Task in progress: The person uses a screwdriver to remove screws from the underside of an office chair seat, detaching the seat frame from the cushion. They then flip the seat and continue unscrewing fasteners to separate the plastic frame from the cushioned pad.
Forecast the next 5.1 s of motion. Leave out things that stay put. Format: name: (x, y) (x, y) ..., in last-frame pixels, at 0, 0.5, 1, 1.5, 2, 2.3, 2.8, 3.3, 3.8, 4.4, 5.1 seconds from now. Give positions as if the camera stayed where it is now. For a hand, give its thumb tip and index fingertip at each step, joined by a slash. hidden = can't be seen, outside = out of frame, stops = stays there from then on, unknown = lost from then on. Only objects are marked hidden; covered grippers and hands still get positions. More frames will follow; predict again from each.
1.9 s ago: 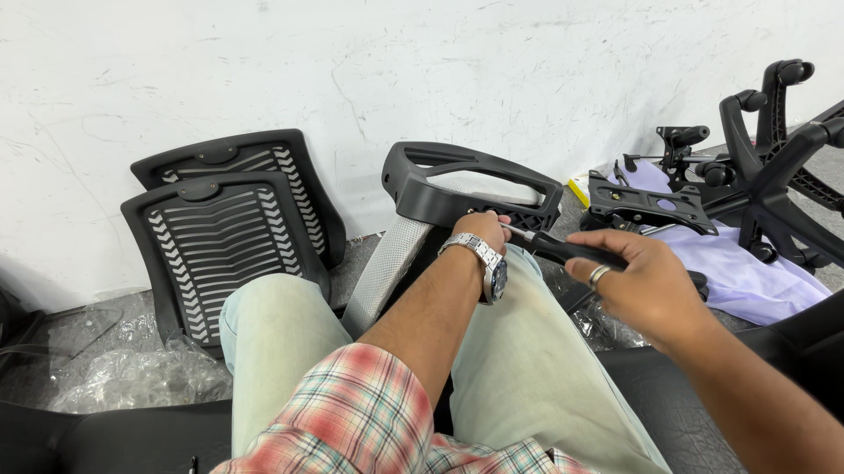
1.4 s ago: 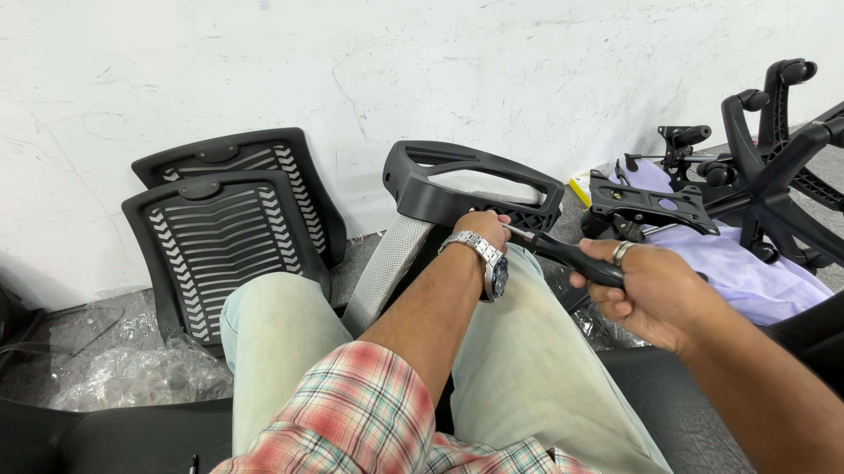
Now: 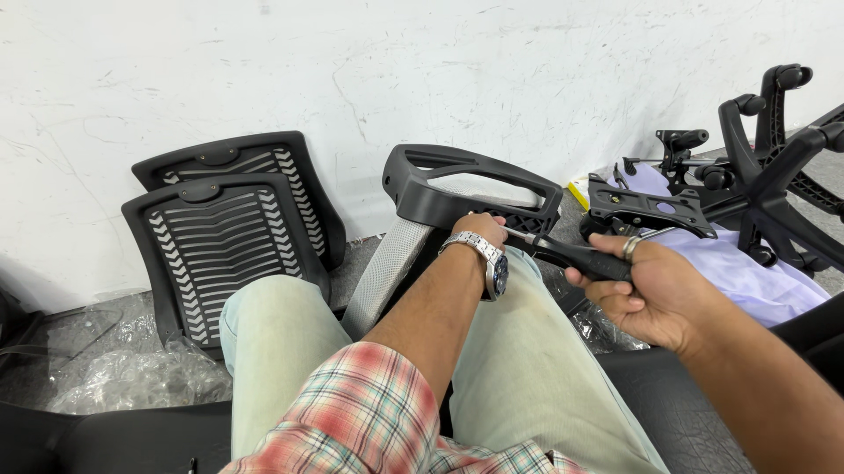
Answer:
black-handled screwdriver: (564, 253) (559, 258) (555, 256) (551, 264) (552, 266) (552, 265) (555, 265) (565, 268) (564, 271) (580, 289) (604, 249)
left hand: (504, 231)/(509, 225) (498, 225)/(510, 225) (494, 220)/(509, 228) (501, 222)/(517, 234) (475, 215)/(493, 228) (467, 217)/(491, 224) (471, 214)/(493, 220) (473, 217)/(497, 214) (472, 218)/(491, 213) (480, 236)/(499, 241) (570, 272)/(570, 298)
right hand: (597, 238)/(578, 260) (563, 280)/(561, 246) (565, 280)/(563, 258) (558, 289)/(564, 267) (568, 295)/(568, 271) (571, 299)/(569, 273) (574, 298)/(573, 273) (582, 300)/(581, 275) (583, 303)/(581, 278) (614, 301)/(584, 298) (579, 278)/(577, 273)

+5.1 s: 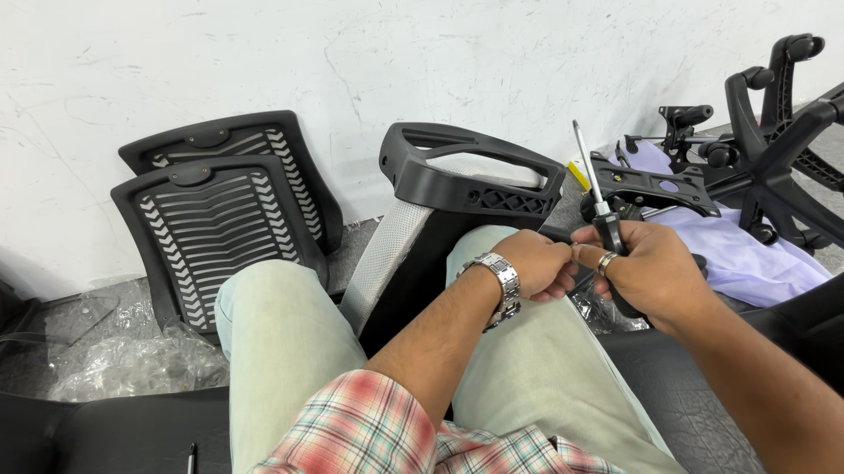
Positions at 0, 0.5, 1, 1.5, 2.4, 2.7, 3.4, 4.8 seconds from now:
black-handled screwdriver: (607, 224) (613, 240) (702, 306) (737, 348) (826, 393) (785, 355) (614, 246) (419, 200)
black plastic loop armrest: (471, 171) (471, 171) (471, 171) (471, 171) (471, 171) (471, 171) (471, 171) (484, 192)
left hand: (573, 248)/(572, 274) (571, 245)/(573, 269) (653, 279)/(653, 297) (686, 326)/(686, 344) (745, 392)/(749, 415) (731, 352)/(741, 377) (643, 243)/(641, 268) (456, 167)/(438, 221)
right hand: (581, 253)/(580, 249) (590, 268)/(603, 281) (673, 326)/(685, 334) (708, 369)/(715, 378) (792, 397)/(793, 422) (757, 367)/(743, 369) (614, 279)/(595, 265) (548, 191)/(555, 195)

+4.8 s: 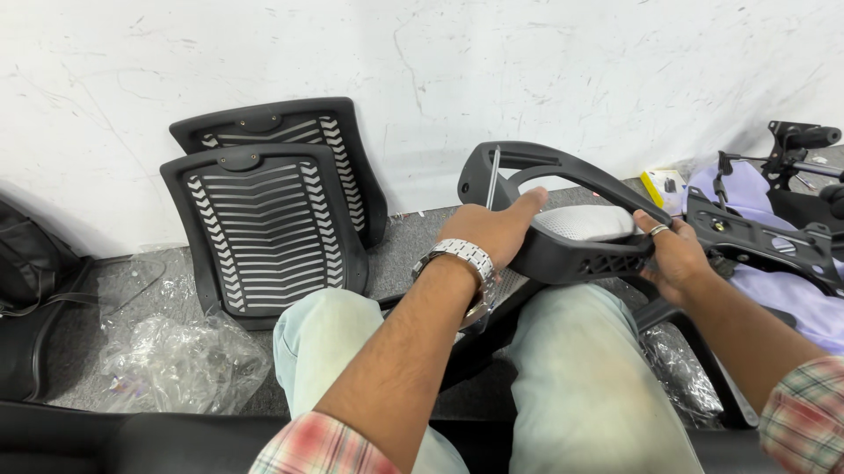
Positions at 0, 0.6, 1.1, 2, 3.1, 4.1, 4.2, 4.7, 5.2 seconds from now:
black-handled screwdriver: (487, 224) (473, 242) (433, 223) (59, 404) outside outside outside outside (228, 430)
black plastic loop armrest: (564, 213) (571, 213) (568, 163) (292, 262) (127, 408) outside outside (67, 427) (67, 427)
left hand: (543, 194)/(505, 250) (538, 198)/(514, 238) (501, 216)/(469, 238) (83, 377)/(134, 367) outside outside outside outside (244, 375)/(269, 382)
right hand: (641, 213)/(646, 216) (664, 194)/(663, 202) (702, 146)/(685, 156) (451, 185)/(438, 198) (231, 298)/(240, 299) (187, 406)/(195, 391) (181, 411)/(196, 398) (209, 328)/(217, 322) (328, 302)/(298, 332)

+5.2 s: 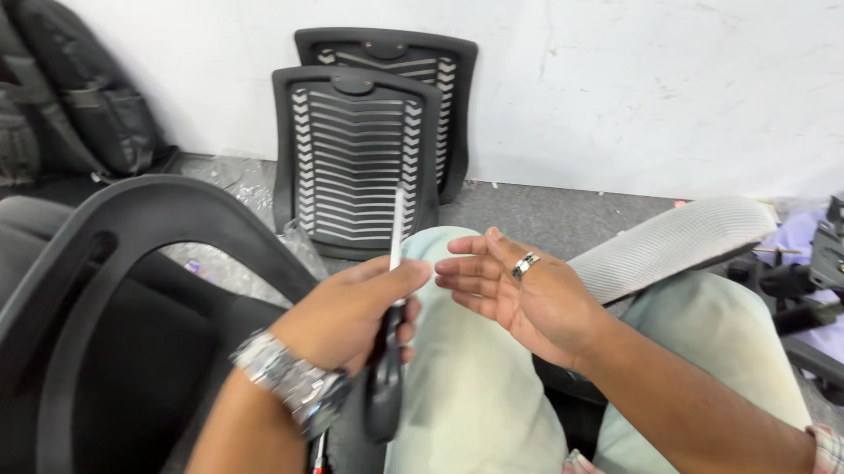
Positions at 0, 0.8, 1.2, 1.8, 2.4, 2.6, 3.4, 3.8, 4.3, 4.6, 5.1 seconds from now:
black-handled screwdriver: (392, 316) (632, 298) (644, 260) (673, 190) (626, 290) (619, 294) (565, 344) (584, 328) (593, 332) (576, 329) (575, 318)
grey mesh seat cushion with armrest: (653, 263) (653, 263) (616, 264) (598, 240) (604, 226) (580, 226) (515, 243) (530, 242) (542, 240) (534, 238) (542, 232)
left hand: (422, 269)/(427, 287) (615, 263)/(604, 281) (555, 333)/(516, 263) (525, 299)/(486, 263) (541, 284)/(507, 261) (539, 281)/(505, 264) (508, 269)/(472, 270) (529, 289)/(513, 254) (505, 301)/(504, 231) (501, 289)/(495, 241) (527, 262)/(526, 224)
right hand: (499, 228)/(452, 251) (613, 281)/(606, 253) (606, 254)/(622, 224) (635, 195)/(649, 158) (600, 266)/(594, 266) (588, 271)/(585, 273) (535, 363)/(531, 331) (546, 333)/(556, 321) (550, 338)/(561, 296) (536, 337)/(552, 296) (532, 321)/(559, 286)

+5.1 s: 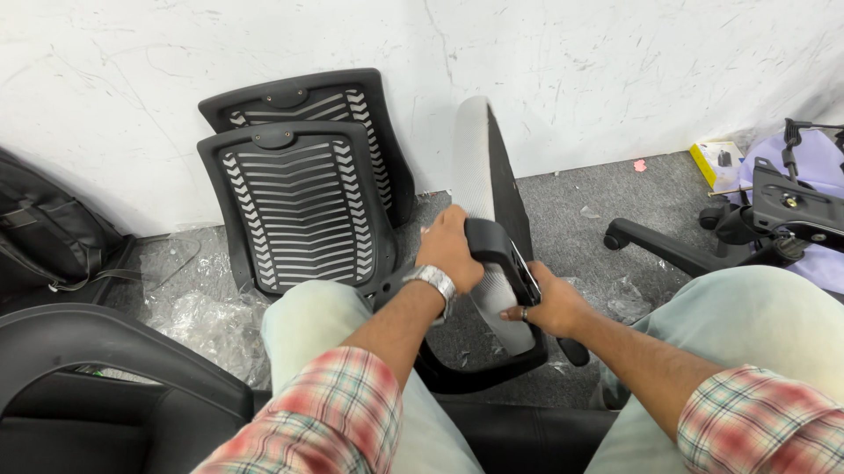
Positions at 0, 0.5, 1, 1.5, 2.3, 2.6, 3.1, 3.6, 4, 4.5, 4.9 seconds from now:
black-handled screwdriver: (543, 303) (528, 287) (528, 289) (507, 254) (542, 233) (581, 308) (535, 348) (551, 326) (541, 329) (539, 323) (538, 321)
grey mesh seat cushion with armrest: (491, 224) (511, 237) (557, 252) (545, 260) (544, 269) (545, 243) (535, 238) (536, 229) stops
left hand: (476, 263)/(464, 225) (472, 186)/(498, 153) (489, 199)/(522, 172) (432, 224)/(480, 189) (502, 283)/(444, 202) (490, 275)/(434, 194) (490, 269)/(432, 187) (488, 263)/(424, 189) stops
right hand: (500, 318)/(522, 273) (467, 294)/(506, 258) (465, 290)/(510, 275) (439, 266)/(495, 234) (468, 223)/(511, 209) (557, 222)/(544, 262) (532, 332)/(529, 338) (565, 338)/(541, 328) (565, 334)/(524, 339) (560, 324)/(518, 330) (558, 324)/(517, 331)

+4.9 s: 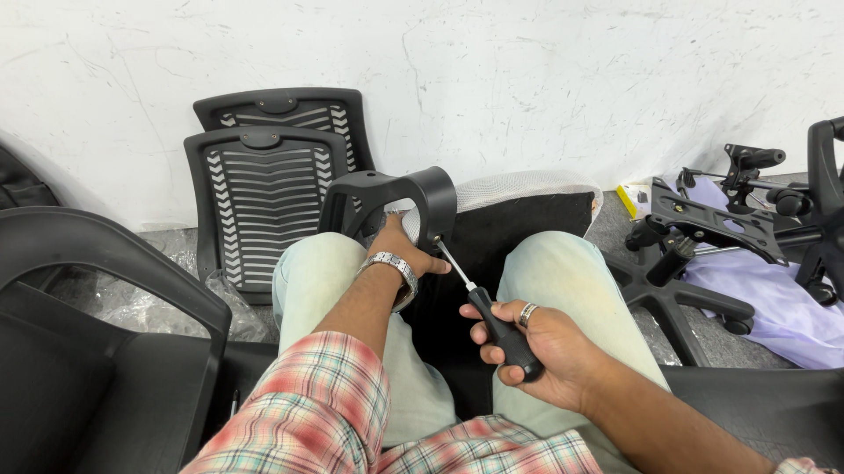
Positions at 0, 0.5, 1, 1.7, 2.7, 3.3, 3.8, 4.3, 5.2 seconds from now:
right hand: (501, 308)/(469, 317) (484, 320)/(468, 321) (496, 306)/(465, 314) (492, 306)/(470, 316) (501, 299)/(482, 320) (507, 294)/(482, 317) (489, 306)/(491, 326) (493, 300)/(479, 315) (489, 305)/(483, 309)

